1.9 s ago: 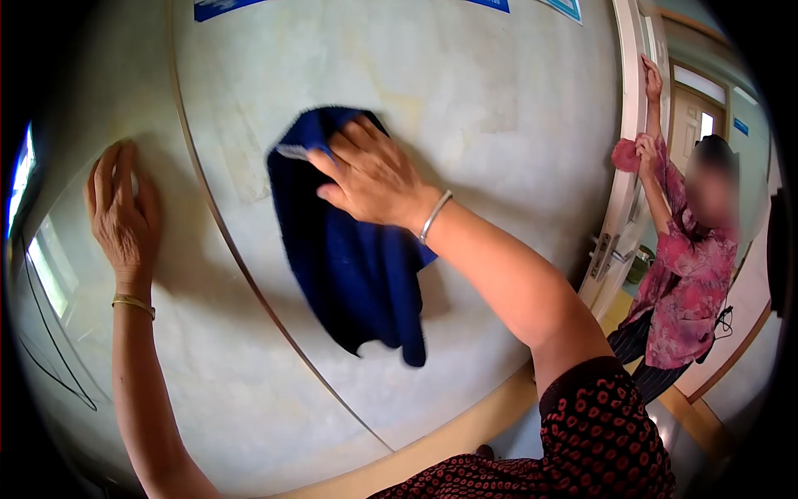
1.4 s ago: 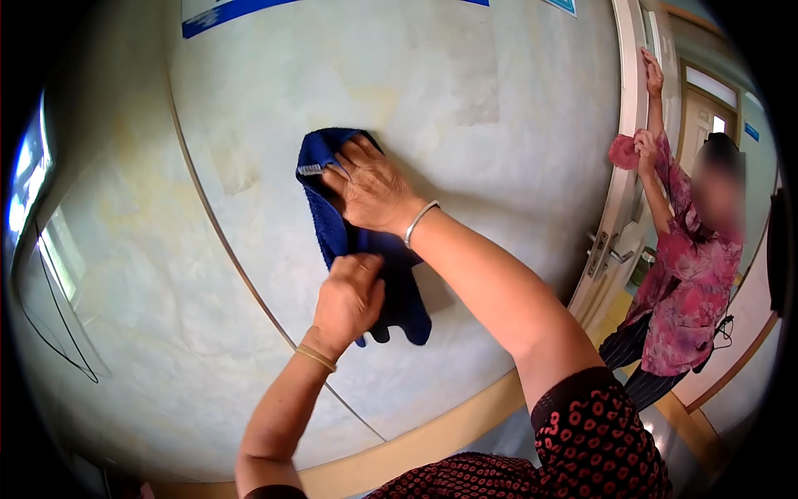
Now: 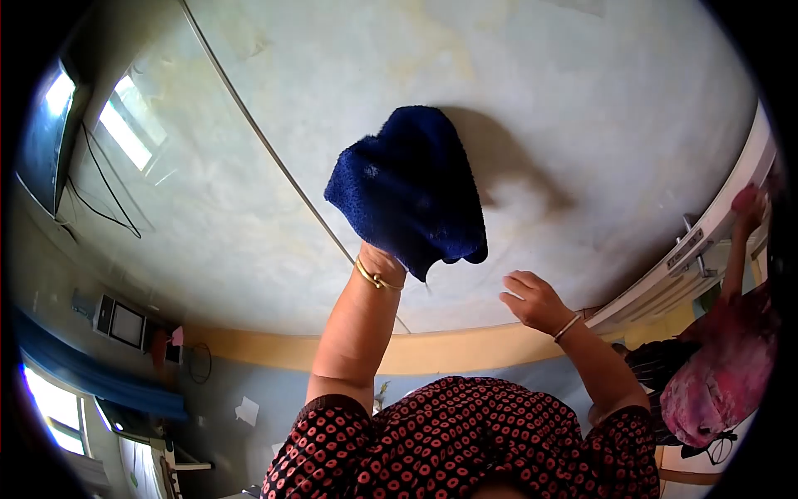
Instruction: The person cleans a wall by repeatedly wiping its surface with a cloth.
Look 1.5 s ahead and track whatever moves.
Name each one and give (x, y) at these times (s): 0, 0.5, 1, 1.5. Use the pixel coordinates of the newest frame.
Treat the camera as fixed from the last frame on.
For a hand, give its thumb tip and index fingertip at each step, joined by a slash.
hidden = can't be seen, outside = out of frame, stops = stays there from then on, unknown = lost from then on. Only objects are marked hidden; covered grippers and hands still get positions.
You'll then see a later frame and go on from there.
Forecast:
dark blue cloth: (409, 190) (400, 151) (490, 16) (530, 69)
left hand: (412, 167)/(423, 150) (425, 136)/(419, 126) (544, 26)/outside (584, 78)/(591, 51)
right hand: (513, 298)/(507, 292) (558, 327)/(557, 323) (581, 380)/(579, 386) (589, 393)/(587, 400)

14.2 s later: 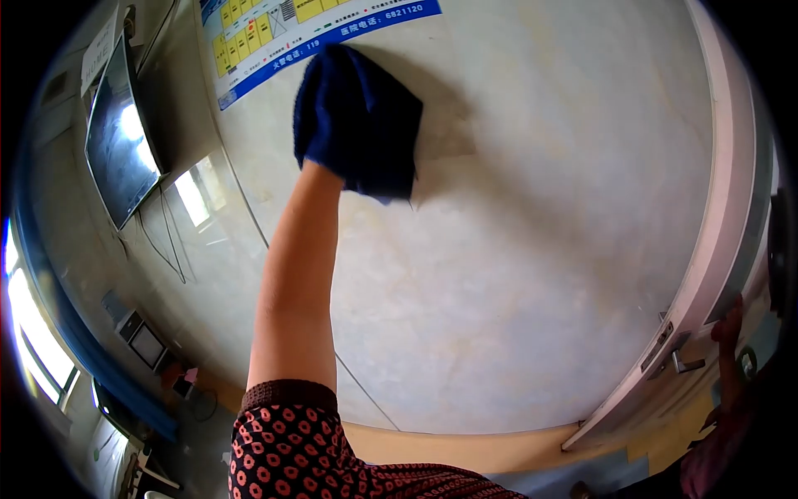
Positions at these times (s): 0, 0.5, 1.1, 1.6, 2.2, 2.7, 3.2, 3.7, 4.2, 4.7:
dark blue cloth: hidden (406, 267) (430, 334) (394, 195) (400, 196) (412, 215) (415, 221) (427, 195) (411, 165) (427, 152)

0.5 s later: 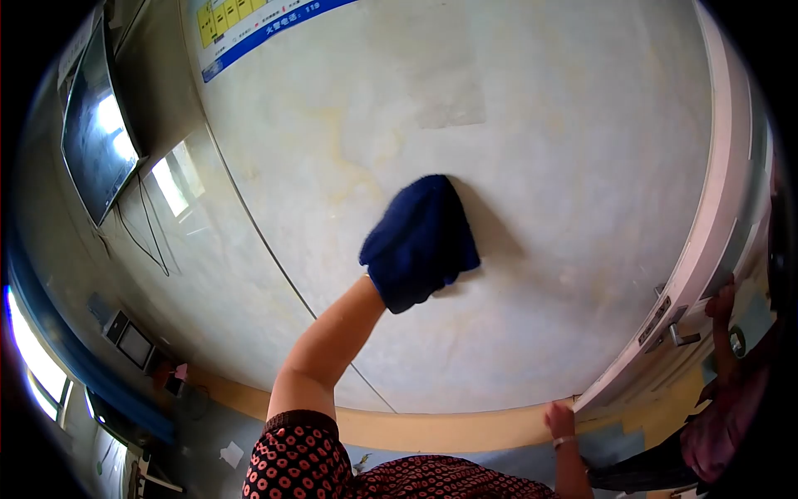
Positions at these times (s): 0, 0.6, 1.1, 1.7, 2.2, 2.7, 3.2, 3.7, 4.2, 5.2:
dark blue cloth: (420, 242) (444, 313) (405, 166) (413, 166) (424, 187) (426, 193) (439, 166) (425, 134) (442, 120) (454, 102)
left hand: (456, 242)/(450, 199) (416, 390)/(422, 375) (330, 448)/(332, 443) (331, 422)/(333, 419) (325, 431)/(325, 430) (272, 357)/(267, 357) (195, 216)/(180, 206) (197, 215)/(184, 203) stops
right hand: (545, 412)/(546, 411) (424, 288)/(428, 265) (378, 165)/(379, 137) (386, 148)/(394, 125) (396, 159)/(403, 148) (403, 168)/(415, 146) (415, 120)/(431, 115) (412, 89)/(427, 89) (417, 78)/(431, 73) (421, 64)/(437, 63)

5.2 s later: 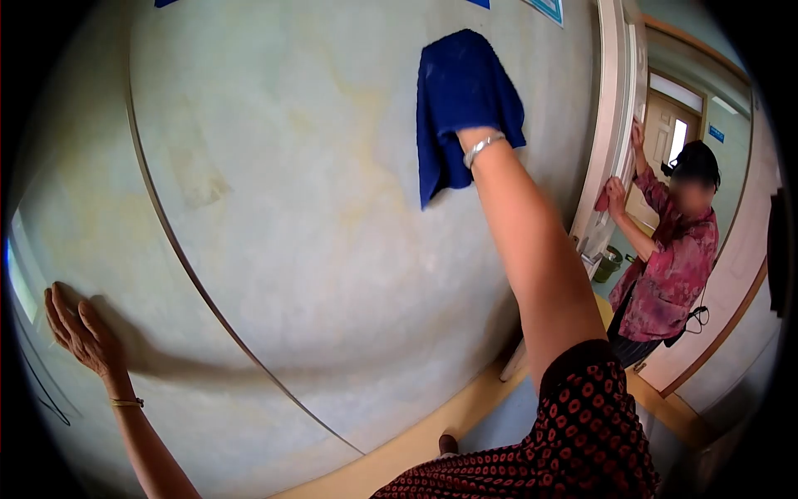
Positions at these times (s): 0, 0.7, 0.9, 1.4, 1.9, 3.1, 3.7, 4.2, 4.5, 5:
dark blue cloth: (464, 105) (562, 77) (560, 78) (557, 90) (547, 100) (531, 67) (530, 79) (547, 80) (565, 75) (563, 63)
right hand: (436, 62)/(445, 64) (553, 41)/(553, 43) (552, 45)/(552, 43) (539, 68)/(539, 53) (535, 68)/(534, 54) (518, 51)/(522, 30) (514, 60)/(519, 37) (533, 54)/(538, 32) (551, 51)/(556, 24) (545, 28)/(545, 10)

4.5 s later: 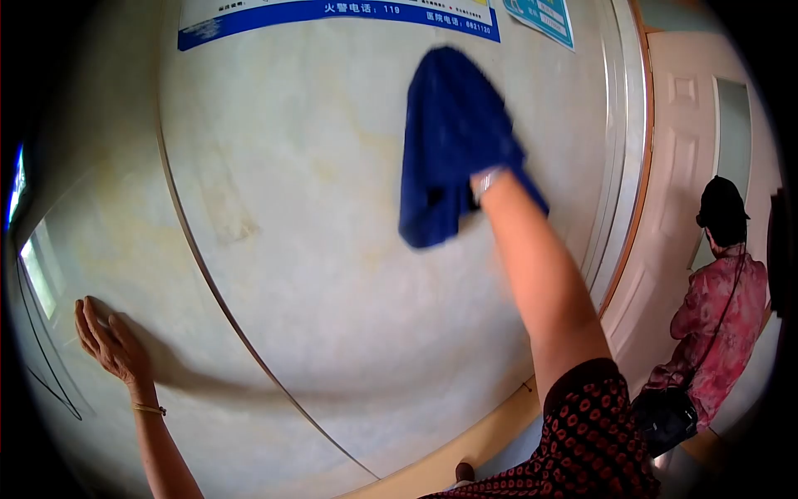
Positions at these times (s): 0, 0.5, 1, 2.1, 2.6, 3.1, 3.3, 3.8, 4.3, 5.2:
dark blue cloth: (456, 140) (463, 118) (291, 140) (445, 133) (477, 143) (477, 160) (483, 152) (487, 146) (478, 129) (451, 114)
right hand: (429, 109)/(426, 66) (420, 77)/(426, 46) (262, 123)/(258, 72) (417, 91)/(422, 54) (456, 93)/(460, 75) (452, 112)/(454, 73) (455, 114)/(460, 77) (455, 103)/(458, 66) (451, 92)/(455, 54) (429, 72)/(435, 35)

